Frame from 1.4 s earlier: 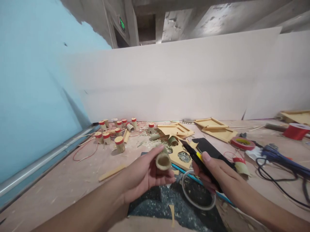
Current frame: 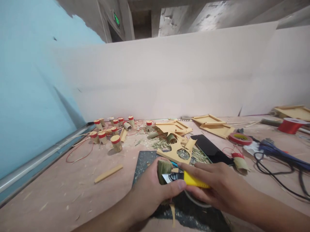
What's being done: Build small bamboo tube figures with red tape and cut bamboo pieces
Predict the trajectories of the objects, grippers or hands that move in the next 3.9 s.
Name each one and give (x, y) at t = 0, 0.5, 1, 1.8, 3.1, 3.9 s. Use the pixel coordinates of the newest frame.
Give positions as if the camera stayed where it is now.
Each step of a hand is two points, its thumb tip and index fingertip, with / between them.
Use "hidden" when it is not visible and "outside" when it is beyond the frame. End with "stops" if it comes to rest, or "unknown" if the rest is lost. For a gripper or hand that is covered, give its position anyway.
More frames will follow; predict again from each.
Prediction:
yellow and black utility knife: (188, 179) (187, 176) (193, 162) (188, 174) (190, 167) (187, 175)
left hand: (190, 181)/(176, 169) (188, 169)/(174, 173) (182, 167)/(171, 174) (184, 167)/(173, 183) (184, 166)/(172, 170) (186, 174)/(173, 175)
right hand: (187, 183)/(177, 171) (189, 182)/(180, 164) (192, 164)/(183, 152) (185, 175)/(179, 160) (188, 167)/(183, 156) (186, 179)/(180, 165)

